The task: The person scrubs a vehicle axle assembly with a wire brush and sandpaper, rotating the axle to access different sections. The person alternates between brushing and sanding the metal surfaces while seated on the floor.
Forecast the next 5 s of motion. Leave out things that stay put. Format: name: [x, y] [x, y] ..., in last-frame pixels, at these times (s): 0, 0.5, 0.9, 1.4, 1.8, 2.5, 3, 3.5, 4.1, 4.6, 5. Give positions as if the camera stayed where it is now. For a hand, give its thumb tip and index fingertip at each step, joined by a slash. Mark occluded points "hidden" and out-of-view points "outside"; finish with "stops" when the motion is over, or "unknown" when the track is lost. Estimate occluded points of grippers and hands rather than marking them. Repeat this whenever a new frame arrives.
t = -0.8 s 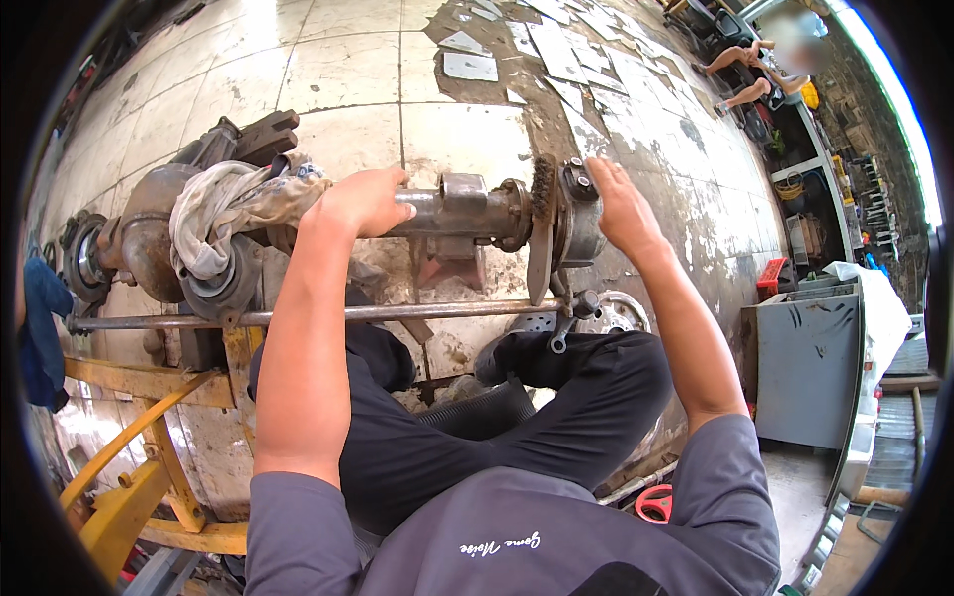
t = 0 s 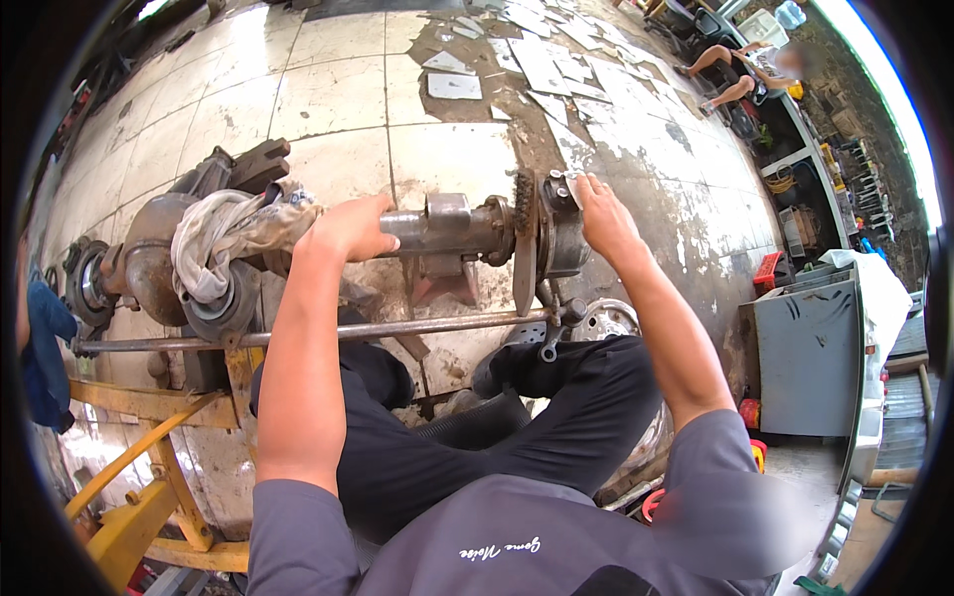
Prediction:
left hand: [392, 244]/[388, 206] [393, 248]/[387, 214] [390, 248]/[385, 211] [382, 281]/[377, 237] [393, 278]/[384, 237] [405, 262]/[393, 228] [409, 254]/[397, 222] [396, 258]/[385, 226] [396, 264]/[385, 232] [396, 263]/[384, 232] [370, 221]/[345, 169]
right hand: [589, 210]/[579, 180] [584, 217]/[570, 183] [587, 217]/[575, 182] [593, 222]/[583, 176] [586, 223]/[570, 188] [554, 214]/[557, 186] [551, 204]/[558, 184] [557, 202]/[561, 187] [549, 201]/[552, 188] stops

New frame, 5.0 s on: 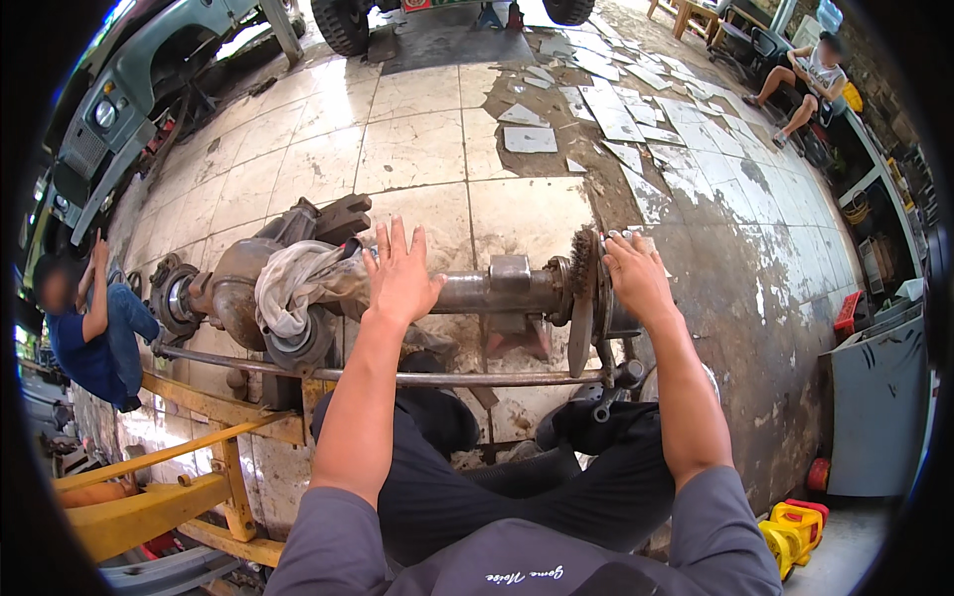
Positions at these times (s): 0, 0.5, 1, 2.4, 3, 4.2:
right hand: [608, 258]/[610, 244] [611, 261]/[617, 235] [608, 262]/[610, 245] [615, 252]/[616, 246] [633, 242]/[634, 233] [622, 255]/[624, 245]

